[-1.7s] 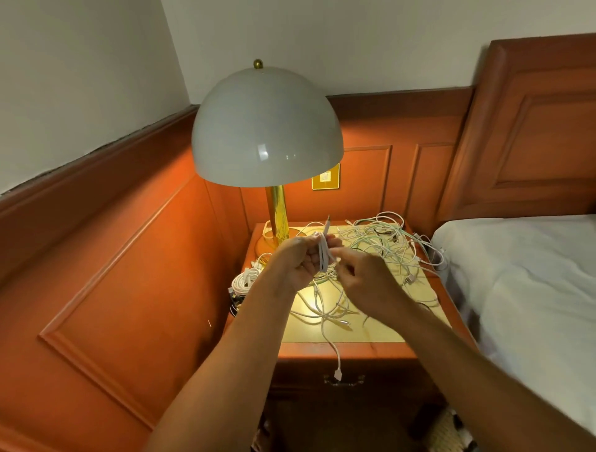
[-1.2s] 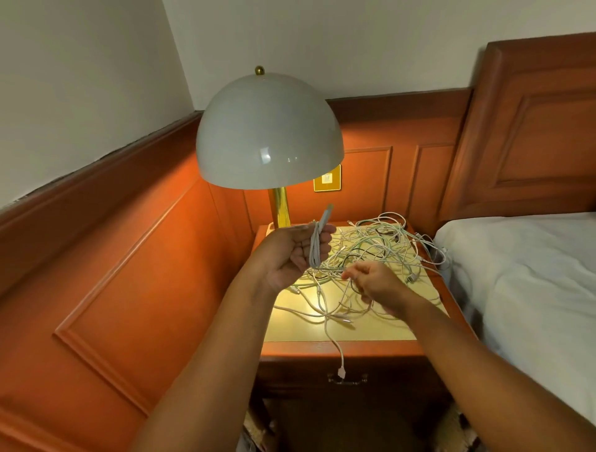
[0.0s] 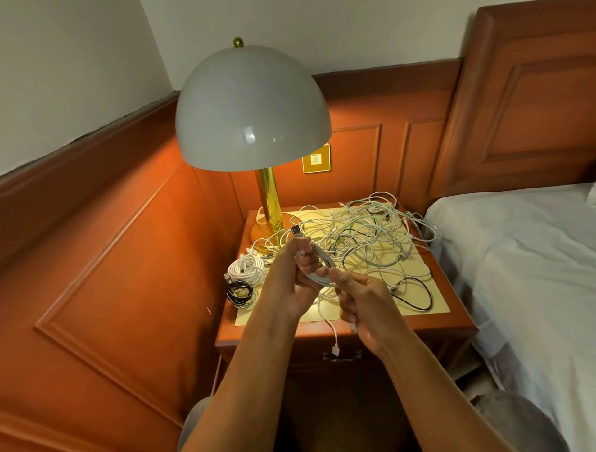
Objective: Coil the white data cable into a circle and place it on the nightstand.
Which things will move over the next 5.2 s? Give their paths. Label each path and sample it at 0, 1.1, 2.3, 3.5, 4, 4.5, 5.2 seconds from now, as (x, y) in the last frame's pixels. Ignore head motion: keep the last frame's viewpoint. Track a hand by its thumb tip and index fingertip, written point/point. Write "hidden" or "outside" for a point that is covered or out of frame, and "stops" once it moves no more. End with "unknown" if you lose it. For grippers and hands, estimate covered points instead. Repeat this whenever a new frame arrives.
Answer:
white data cable: (318, 265) (320, 287) (339, 297) (337, 298) (344, 300) (349, 304) (335, 306)
left hand: (318, 244)/(309, 248) (308, 280)/(314, 293) (328, 290)/(333, 299) (325, 294)/(331, 302) (334, 290)/(335, 301) (336, 295)/(338, 305) (331, 297)/(332, 312)
right hand: (330, 271)/(319, 275) (375, 288)/(362, 282) (362, 290)/(355, 290) (373, 256)/(369, 247) (368, 284)/(361, 279) (363, 304)/(347, 288) (343, 299)/(334, 290)

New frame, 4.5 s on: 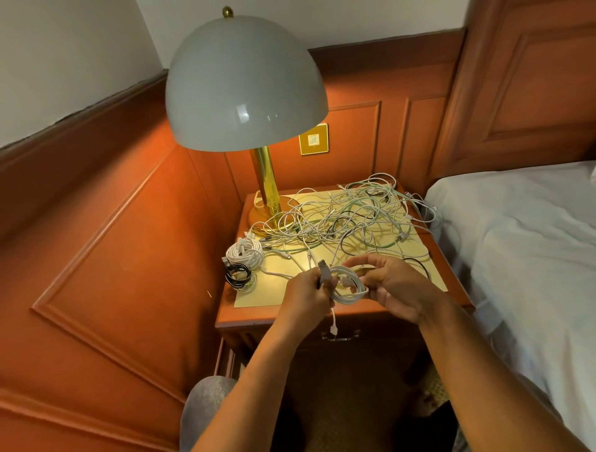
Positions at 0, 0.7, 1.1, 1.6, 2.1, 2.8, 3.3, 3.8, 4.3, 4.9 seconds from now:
white data cable: (346, 284) (332, 286) (326, 282) (325, 279) (281, 297) (257, 296) (257, 301) (269, 301) (255, 304) (258, 302)
left hand: (333, 275)/(335, 285) (328, 278)/(329, 292) (324, 279)/(326, 292) (318, 274)/(321, 288) (272, 290)/(279, 298) (239, 299)/(240, 294) (240, 296)/(239, 305) (254, 298)/(255, 290) (252, 293)/(253, 286) (255, 302)/(253, 291)
right hand: (360, 283)/(344, 268) (339, 279)/(331, 270) (337, 273)/(325, 259) (327, 249)/(331, 249) (281, 281)/(285, 281) (263, 290)/(262, 282) (265, 301)/(259, 288) (271, 299)/(265, 287) (252, 313)/(250, 297) (249, 296)/(247, 289)

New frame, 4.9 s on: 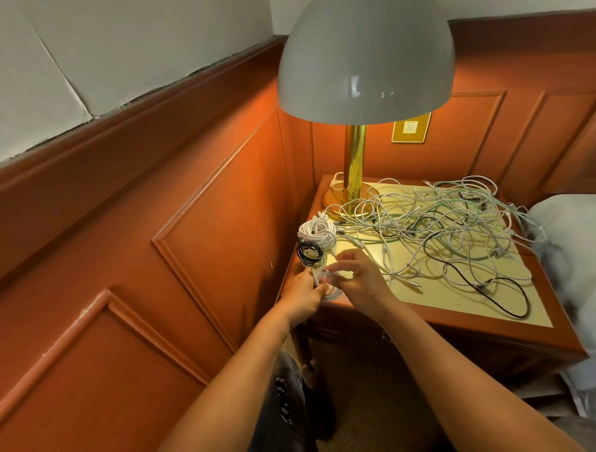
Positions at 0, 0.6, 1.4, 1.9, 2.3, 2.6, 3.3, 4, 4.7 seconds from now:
white data cable: (329, 284) (332, 291) (314, 276) (315, 277) (319, 276) stops
white data cable: hidden hidden hidden hidden hidden (397, 276) (398, 252) (417, 206) (406, 211)
left hand: (327, 283)/(326, 272) (332, 299)/(337, 296) (304, 272)/(301, 265) (299, 279)/(299, 263) (315, 277)/(314, 262) (371, 278)/(374, 266) (379, 237)/(365, 223) (430, 171)/(441, 176) (422, 167)/(425, 176)
right hand: (325, 276)/(324, 268) (318, 265)/(320, 264) (323, 267)/(320, 265) (327, 277)/(324, 267) (373, 273)/(366, 265) (430, 279)/(423, 275) (411, 267)/(410, 265) (417, 246)/(421, 240) (428, 253)/(418, 264)

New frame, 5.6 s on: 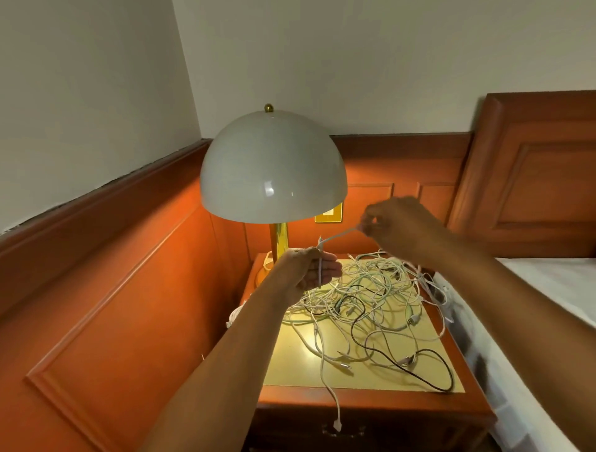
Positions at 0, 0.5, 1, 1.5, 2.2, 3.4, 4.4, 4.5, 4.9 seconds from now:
white data cable: (321, 258) (332, 277) (312, 273) (312, 279) (294, 269) (312, 280) (342, 350) (341, 350) (326, 354)
left hand: (321, 255)/(337, 262) (326, 265)/(347, 261) (314, 256)/(331, 262) (313, 269)/(325, 273) (290, 258)/(310, 254) (306, 269)/(324, 268) (341, 350)/(354, 366) (338, 347)/(350, 362) (323, 337)/(338, 337)
right hand: (357, 223)/(358, 228) (342, 336)/(333, 342) (330, 267)/(339, 281) (330, 258)/(324, 266) (317, 303)/(320, 326) (325, 335)/(314, 349) (348, 327)/(350, 326) (349, 329)/(347, 333) (337, 374)/(332, 383)

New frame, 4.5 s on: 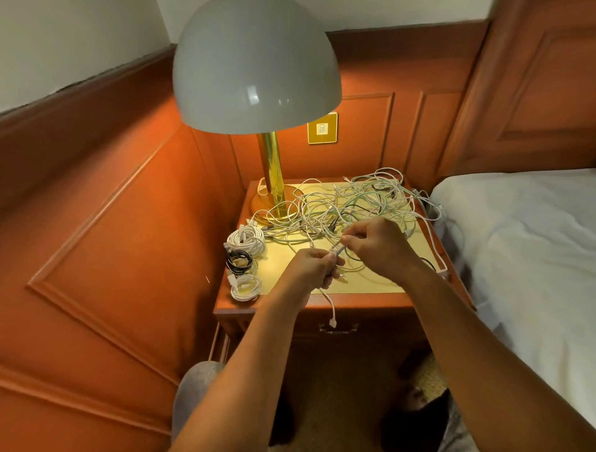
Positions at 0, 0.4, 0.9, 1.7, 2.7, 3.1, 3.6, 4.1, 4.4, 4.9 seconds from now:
white data cable: (334, 255) (320, 259) (313, 245) (324, 253) (326, 263) (333, 258) (334, 278) (332, 285) (347, 293) (353, 291)
left hand: (332, 254)/(343, 266) (317, 246)/(331, 245) (309, 229)/(323, 229) (324, 246)/(336, 255) (325, 250)/(341, 256) (311, 249)/(324, 249) (329, 269)/(333, 258) (326, 274)/(325, 279) (341, 284)/(344, 286) (346, 282)/(348, 285)
right hand: (342, 235)/(340, 240) (330, 275)/(326, 283) (325, 279)/(323, 306) (330, 228)/(328, 233) (330, 253)/(335, 251) (343, 247)/(347, 245) (343, 265)/(344, 262) (344, 261)/(341, 260) (353, 251)/(349, 249) (363, 243)/(362, 242)

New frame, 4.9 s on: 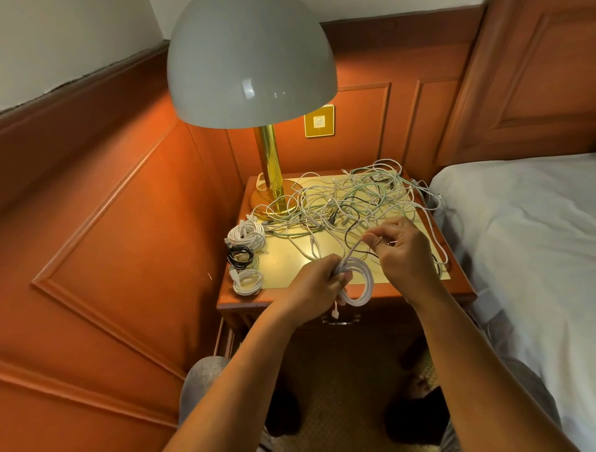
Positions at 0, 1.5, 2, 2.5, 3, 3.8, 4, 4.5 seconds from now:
white data cable: (354, 281) (345, 286) (334, 298) (341, 286) (320, 278) (261, 271) (246, 275) (241, 276)
left hand: (347, 272)/(349, 276) (338, 278)/(345, 279) (323, 285)/(330, 287) (333, 279)/(337, 282) (313, 275)/(306, 259) (247, 272)/(243, 271) (237, 278)/(231, 278) (233, 282)/(230, 279)
right hand: (363, 234)/(362, 232) (343, 291)/(346, 267) (349, 304)/(346, 286) (362, 295)/(365, 298) (330, 276)/(335, 268) (269, 264)/(272, 257) (254, 266)/(254, 263) (249, 264)/(247, 263)

